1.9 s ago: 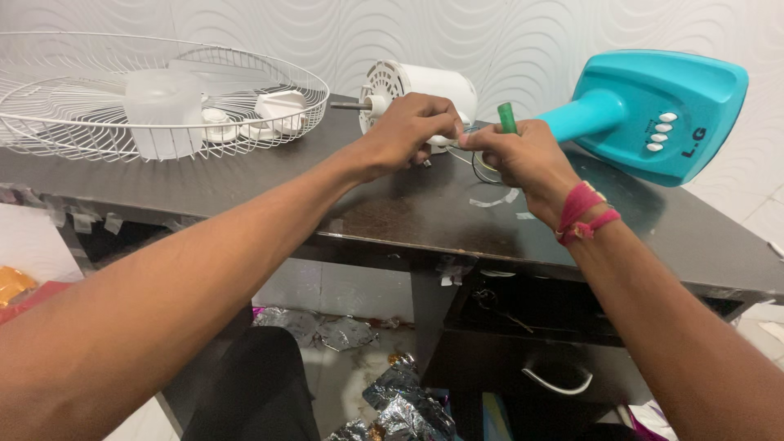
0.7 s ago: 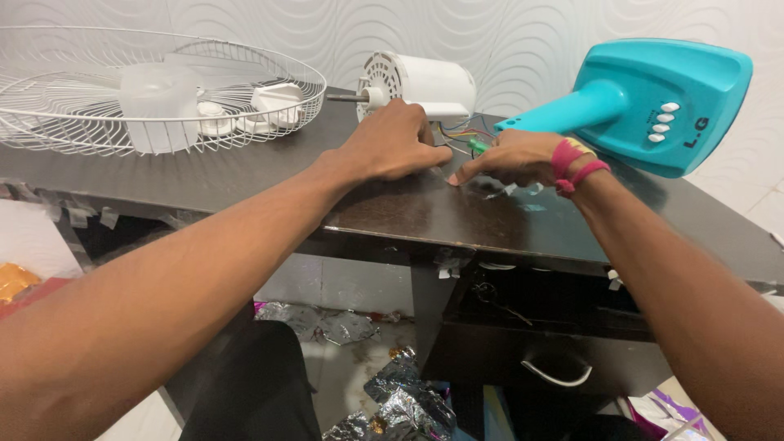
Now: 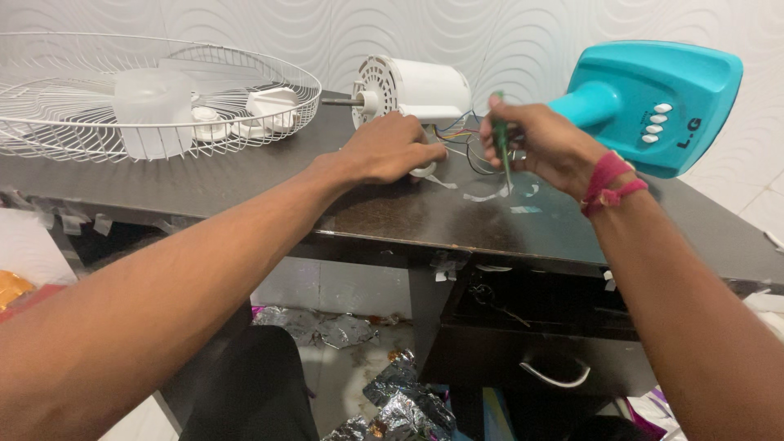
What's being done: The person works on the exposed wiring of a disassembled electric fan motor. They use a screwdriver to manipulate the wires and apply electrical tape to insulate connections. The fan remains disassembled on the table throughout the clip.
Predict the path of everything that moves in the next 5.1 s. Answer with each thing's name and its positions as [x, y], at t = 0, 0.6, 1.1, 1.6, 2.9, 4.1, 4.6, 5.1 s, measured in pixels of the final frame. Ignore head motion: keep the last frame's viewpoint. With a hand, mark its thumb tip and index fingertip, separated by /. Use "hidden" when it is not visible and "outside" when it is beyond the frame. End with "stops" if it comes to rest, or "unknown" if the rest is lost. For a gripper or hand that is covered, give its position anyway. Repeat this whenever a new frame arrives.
green-handled screwdriver: [501, 145] [483, 140] [477, 138] [475, 138] [468, 142] [534, 116] [501, 137] [510, 136]
roll of white electrical tape: [423, 168] [419, 167] [421, 170] [422, 166] [417, 176] [425, 139] [431, 151] [428, 152]
left hand: [444, 153]/[408, 173] [442, 148]/[409, 164] [441, 156]/[406, 167] [448, 150]/[410, 166] [438, 164]/[409, 184] [443, 119]/[436, 151] [456, 140]/[448, 150] [449, 146]/[444, 148]
right hand: [493, 96]/[485, 138] [490, 110]/[485, 139] [472, 112]/[473, 131] [467, 112]/[470, 132] [457, 119]/[466, 141] [513, 114]/[497, 120] [459, 136]/[460, 138] [471, 129]/[469, 131]

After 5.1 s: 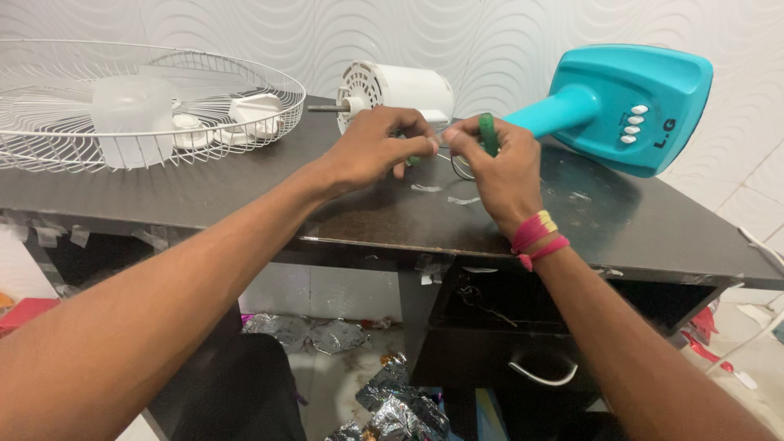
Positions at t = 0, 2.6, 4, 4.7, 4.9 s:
green-handled screwdriver: [490, 138] [586, 213] stops
roll of white electrical tape: [412, 154] hidden [330, 167] stops
bunch of thin coloured fan wires: [458, 160] [471, 151] [466, 144] stops
left hand: [432, 149]/[427, 151] [451, 139]/[445, 121] [454, 103]/[454, 107] [461, 112]/[452, 71] [464, 111]/[456, 97]
right hand: [453, 132]/[451, 133] outside/[626, 32] [470, 117]/[479, 101] [467, 99]/[464, 104] [471, 97]/[466, 106]

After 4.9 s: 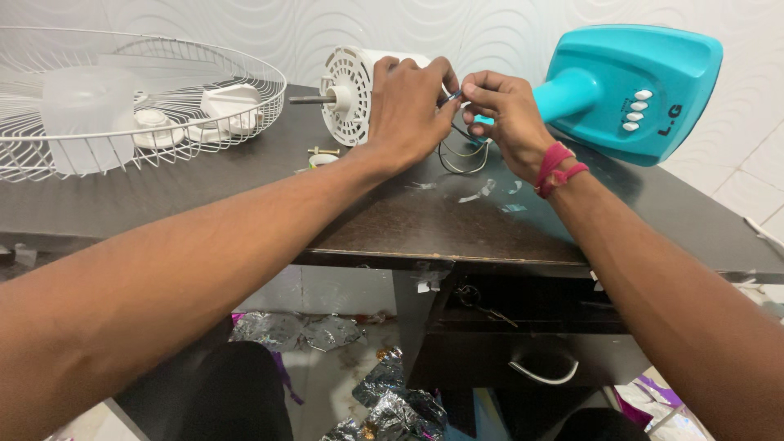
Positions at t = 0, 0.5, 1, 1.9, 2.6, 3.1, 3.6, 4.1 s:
left hand: [459, 100]/[451, 85] [443, 112]/[437, 113] stops
right hand: [466, 85]/[461, 94] [479, 88]/[480, 82] [463, 95]/[466, 89] [462, 94]/[462, 91] [465, 91]/[458, 96] [464, 97]/[466, 95] [465, 97]/[467, 101] [543, 111]/[536, 112]

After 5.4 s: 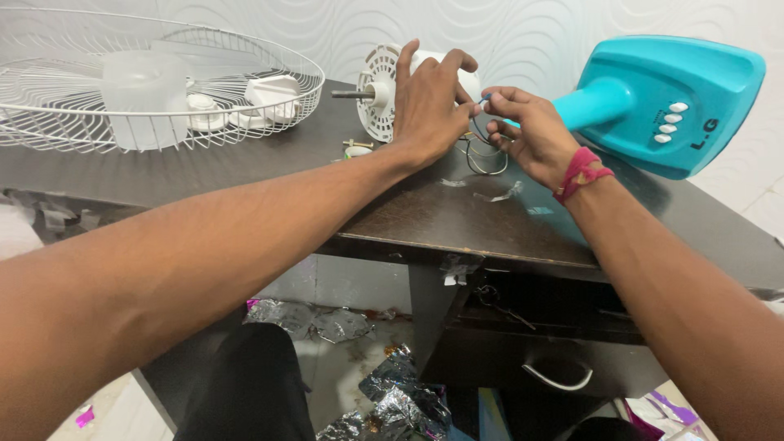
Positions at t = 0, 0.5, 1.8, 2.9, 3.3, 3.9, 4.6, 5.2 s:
left hand: [477, 105]/[475, 69] [479, 101]/[478, 71] [479, 100]/[478, 97] [476, 94]/[472, 91] [485, 95]/[481, 86] [483, 108]/[482, 77] [486, 102]/[484, 71] [483, 99]/[480, 91]

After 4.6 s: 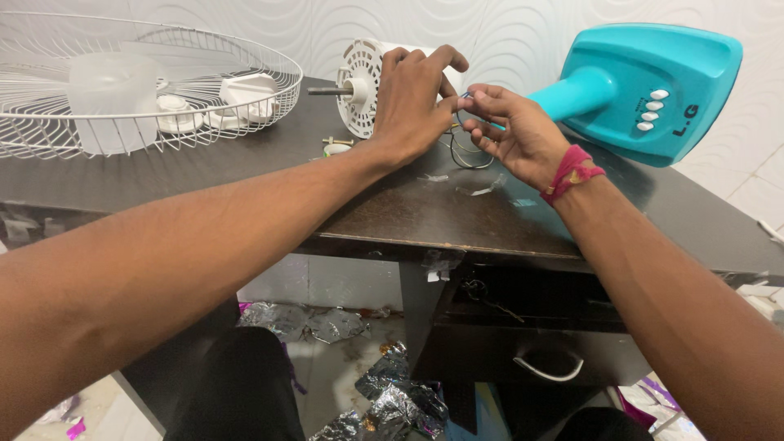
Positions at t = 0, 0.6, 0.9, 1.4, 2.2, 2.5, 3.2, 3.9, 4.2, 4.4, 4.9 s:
left hand: [466, 99]/[463, 68] [463, 96]/[460, 88] [458, 92]/[458, 93] [462, 86]/[462, 87] [462, 88]/[460, 89] [461, 87]/[459, 87] [466, 93]/[462, 90] [467, 94]/[463, 92] [467, 95]/[462, 93] [467, 99]/[462, 95] [470, 108]/[465, 105]
right hand: [479, 94]/[470, 95] [475, 94]/[466, 90] [476, 92]/[467, 93] [483, 91]/[477, 96] [473, 107]/[491, 68] [477, 100]/[491, 67] [473, 109]/[469, 87] [474, 99]/[472, 87] [476, 94]/[477, 94] [476, 89]/[476, 90] [483, 92]/[487, 85]

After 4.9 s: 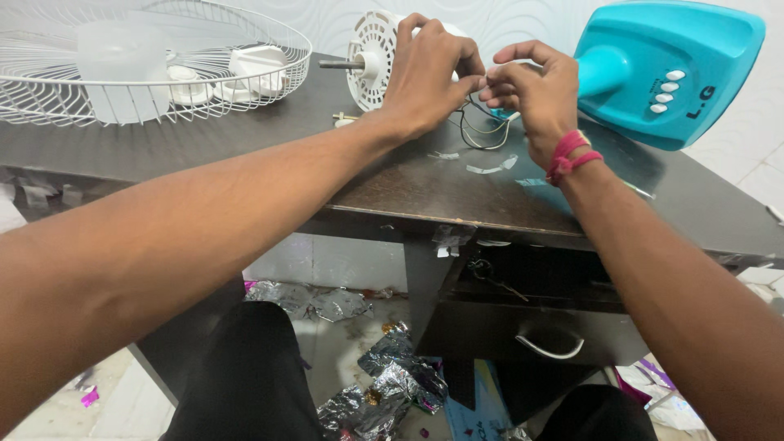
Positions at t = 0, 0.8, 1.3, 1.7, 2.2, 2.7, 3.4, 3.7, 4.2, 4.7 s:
left hand: [481, 84]/[475, 80] [473, 73]/[474, 73] [476, 70]/[473, 67] [475, 74]/[475, 72] [473, 71]/[471, 71] [475, 72]/[471, 69] [477, 72]/[471, 71] [477, 72]/[471, 71] [465, 72]/[461, 68] [466, 82]/[463, 80]
right hand: [495, 67]/[498, 59] [500, 70]/[501, 64] [472, 72]/[481, 79] [483, 70]/[481, 89] [508, 58]/[490, 85] [481, 71]/[488, 76] [498, 62]/[502, 61] [486, 69]/[492, 71] [493, 72]/[496, 80] [494, 68]/[495, 78]

